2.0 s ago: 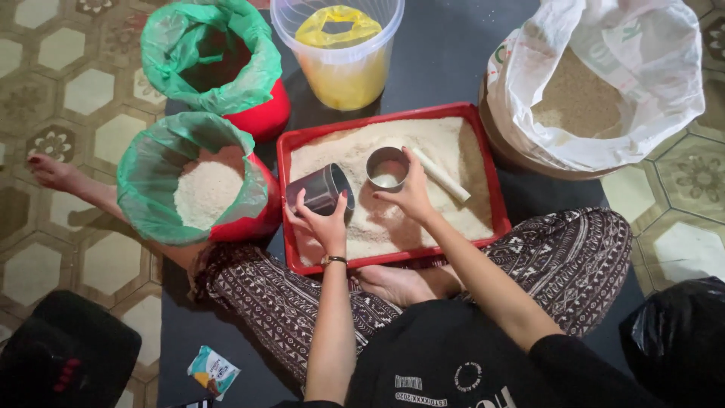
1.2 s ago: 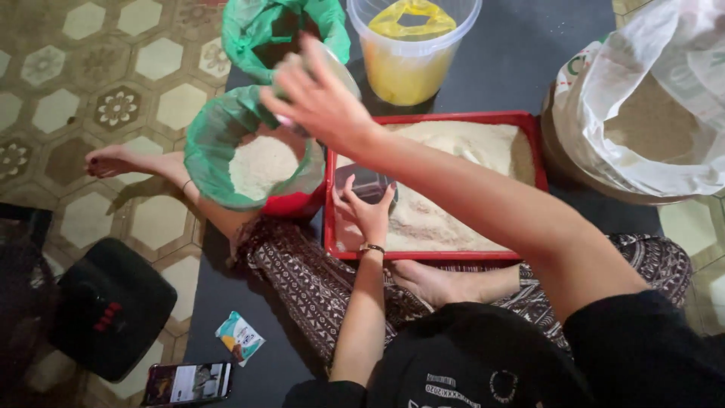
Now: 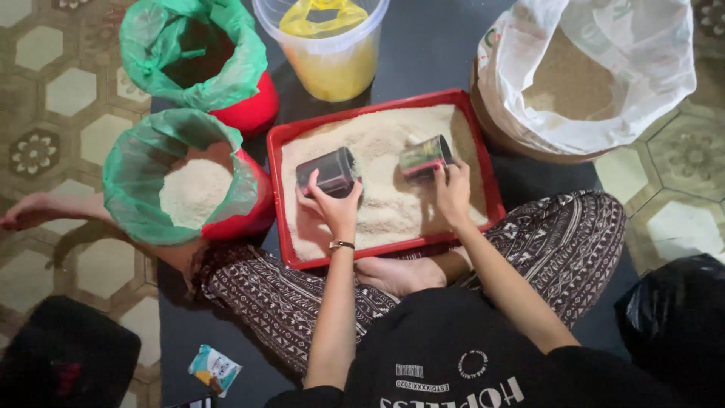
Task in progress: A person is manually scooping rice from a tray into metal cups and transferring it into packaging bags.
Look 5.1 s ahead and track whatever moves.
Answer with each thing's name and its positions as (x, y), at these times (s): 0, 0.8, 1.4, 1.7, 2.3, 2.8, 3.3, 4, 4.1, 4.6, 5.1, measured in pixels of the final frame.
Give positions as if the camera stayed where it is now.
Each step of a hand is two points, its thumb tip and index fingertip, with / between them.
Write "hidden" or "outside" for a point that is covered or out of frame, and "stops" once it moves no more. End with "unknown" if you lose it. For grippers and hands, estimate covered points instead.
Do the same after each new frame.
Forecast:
large metal cup: (327, 173) (334, 176) (325, 178) (324, 181) (332, 147) (359, 126) (318, 139) (308, 189) (309, 192) (309, 192) (311, 199)
small metal cup: (425, 158) (410, 149) (385, 163) (386, 167) (386, 167) (386, 167) (386, 167) (386, 167) (386, 167) (393, 169) (283, 136)
white leveling rod: (405, 166) (405, 166) (405, 166) (418, 159) (423, 156) (425, 127) (381, 126) (404, 183) (417, 163) hidden hidden
left hand: (363, 181)/(318, 170) (323, 182)/(310, 180) (314, 185)/(305, 185) (317, 186)/(306, 187) (367, 168)/(316, 142) (388, 157)/(357, 122) (352, 154)/(289, 146) (350, 190)/(322, 176) (375, 188)/(359, 170) (395, 188)/(390, 185) (330, 196)/(297, 190)
right hand: (434, 165)/(440, 174) (410, 171)/(413, 171) (383, 185)/(387, 181) (420, 170)/(427, 155) (433, 171)/(439, 157) (427, 148)/(436, 132) (392, 143)/(394, 125) (416, 188)/(414, 173) (426, 180)/(430, 163) (395, 200)/(410, 154) (297, 174)/(273, 103)

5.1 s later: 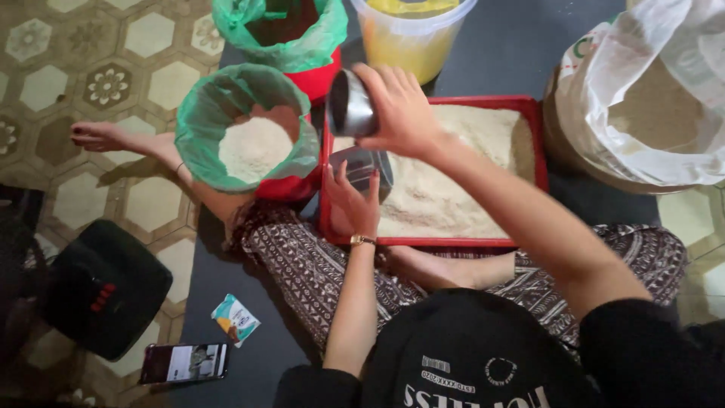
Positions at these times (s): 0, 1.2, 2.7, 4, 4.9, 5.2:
large metal cup: (360, 173) (359, 162) (375, 163) (367, 158) (396, 149) (416, 146)
small metal cup: (353, 103) (451, 148) (484, 151) (465, 135) (480, 156) (468, 155)
left hand: (378, 174)/(347, 162) (390, 175)/(343, 157) (203, 183)/(199, 185) (393, 169)/(343, 149) (427, 166)/(388, 134) (440, 164)/(399, 129)
right hand: (359, 143)/(354, 67) (426, 154)/(468, 123) (459, 201)/(470, 181) (457, 142)/(469, 147) (489, 161)/(486, 170) (486, 158)/(478, 167)

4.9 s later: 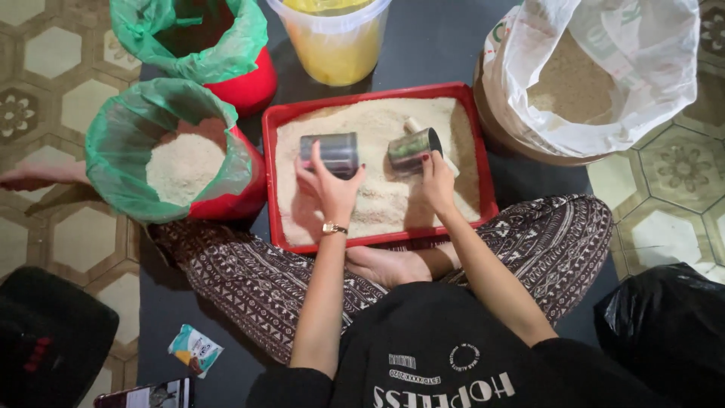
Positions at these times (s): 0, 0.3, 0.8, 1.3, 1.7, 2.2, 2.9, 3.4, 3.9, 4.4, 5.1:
large metal cup: (328, 155) (348, 150) (313, 160) (312, 161) (321, 142) (348, 115) (308, 173) stops
small metal cup: (415, 151) (403, 151) (386, 146) (375, 150) (378, 157) (378, 157) (378, 157) (378, 157) (377, 153) (242, 199) (161, 198)
white leveling rod: (434, 147) (434, 147) (434, 147) (434, 147) (421, 141) (423, 136) (364, 141) (409, 171) (433, 151) stops
left hand: (364, 168)/(318, 141) (375, 164)/(328, 135) (297, 167)/(282, 173) (299, 167)/(279, 175) (351, 161)/(282, 137) (374, 148)/(337, 107) (336, 179)/(290, 166) (356, 178)/(340, 162) (400, 169)/(361, 135) (283, 194)/(194, 204) (195, 219)/(126, 169)
right hand: (424, 155)/(423, 163) (421, 152)/(415, 162) (385, 166)/(383, 164) (375, 173)/(377, 171) (414, 152)/(425, 134) (421, 152)/(430, 133) (373, 148)/(367, 134) (419, 178)/(413, 163) (398, 182)/(412, 162) (395, 201)/(403, 184) (395, 203)/(403, 186)

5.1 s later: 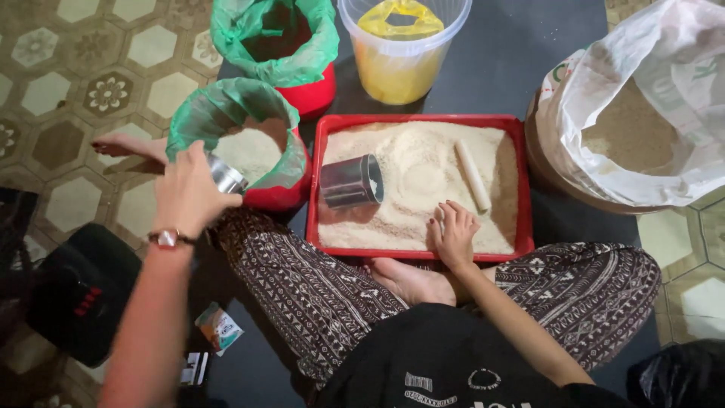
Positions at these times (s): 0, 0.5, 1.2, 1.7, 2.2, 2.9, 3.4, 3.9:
large metal cup: (351, 181) (351, 181) (351, 181) (354, 172) (384, 156) (360, 169) (360, 167) (384, 132)
small metal cup: (221, 177) (139, 140) (433, 184) (434, 153) (446, 168) (421, 164) stops
left hand: (245, 200)/(198, 147) (183, 119)/(168, 98) (439, 211)/(429, 151) (379, 180)/(322, 158) (409, 175)/(366, 133) (349, 176)/(327, 177) (347, 175)/(323, 178) (378, 154)/(322, 140)
right hand: (429, 218)/(439, 202) (431, 219)/(441, 203) (432, 212)/(435, 200) (435, 162)/(439, 167) (455, 177)/(453, 185) (416, 185)/(418, 185) (409, 188)/(415, 181) (464, 162)/(477, 148)

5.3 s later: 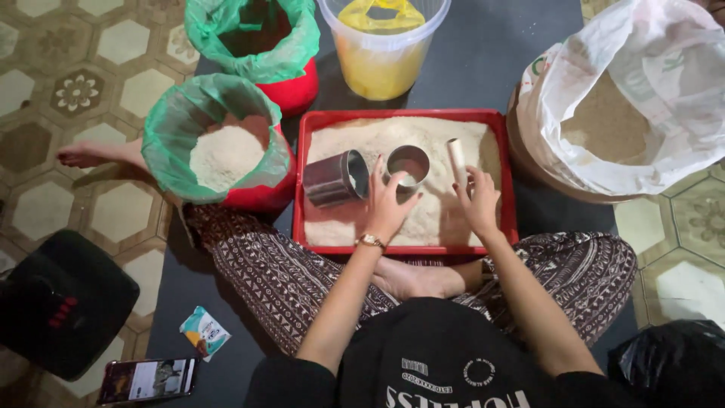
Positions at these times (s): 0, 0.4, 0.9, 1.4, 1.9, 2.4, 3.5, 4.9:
large metal cup: (335, 179) (335, 179) (335, 179) (335, 179) (335, 179) (335, 179) (382, 157) (366, 133)
small metal cup: (408, 168) (377, 170) (181, 198) (188, 160) (229, 113) (425, 181) (433, 165) (413, 164)
left hand: (417, 191)/(406, 174) (400, 186)/(369, 186) (217, 198)/(140, 178) (192, 173)/(183, 125) (239, 147)/(211, 70) (422, 207)/(417, 153) (402, 166)/(354, 135) (390, 161)/(339, 123)
right hand: (453, 184)/(463, 168) (431, 206)/(447, 188) (424, 212)/(433, 197) (424, 211)/(432, 198) (427, 212)/(436, 198) (421, 202)/(423, 198) (439, 173)/(432, 179) (437, 184)/(456, 171)

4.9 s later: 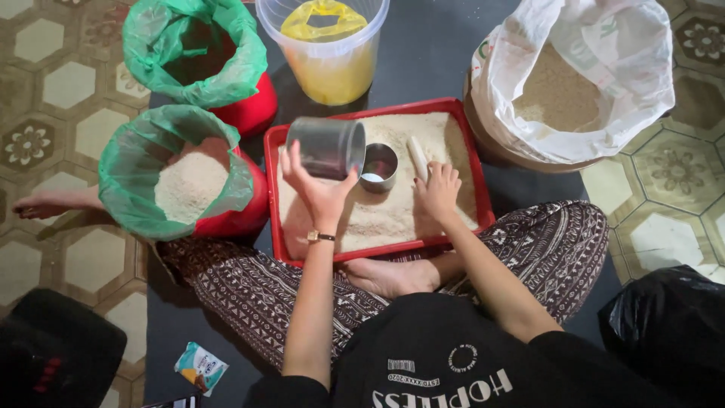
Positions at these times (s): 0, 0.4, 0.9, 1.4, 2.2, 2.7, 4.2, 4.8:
large metal cup: (326, 147) (350, 128) (313, 176) (312, 192) (318, 197) stops
small metal cup: (377, 167) (377, 167) (377, 167) (377, 167) (377, 172) (174, 253) (96, 173) (139, 132)
white leveling rod: (420, 162) (422, 163) (388, 137) (371, 191) (436, 171) stops
left hand: (357, 169)/(299, 142) (377, 156)/(343, 117) (330, 178)/(276, 178) (336, 196)/(304, 186) (396, 188)/(372, 192) (218, 245)/(135, 254) (123, 193)/(79, 129) (166, 158)/(110, 61)
right hand: (413, 181)/(429, 165) (421, 182)/(432, 167) (401, 157)/(401, 138) (398, 193)/(388, 184) (423, 200)/(433, 183) (423, 201)/(432, 185) (440, 194)/(439, 186) (441, 198)/(442, 183)

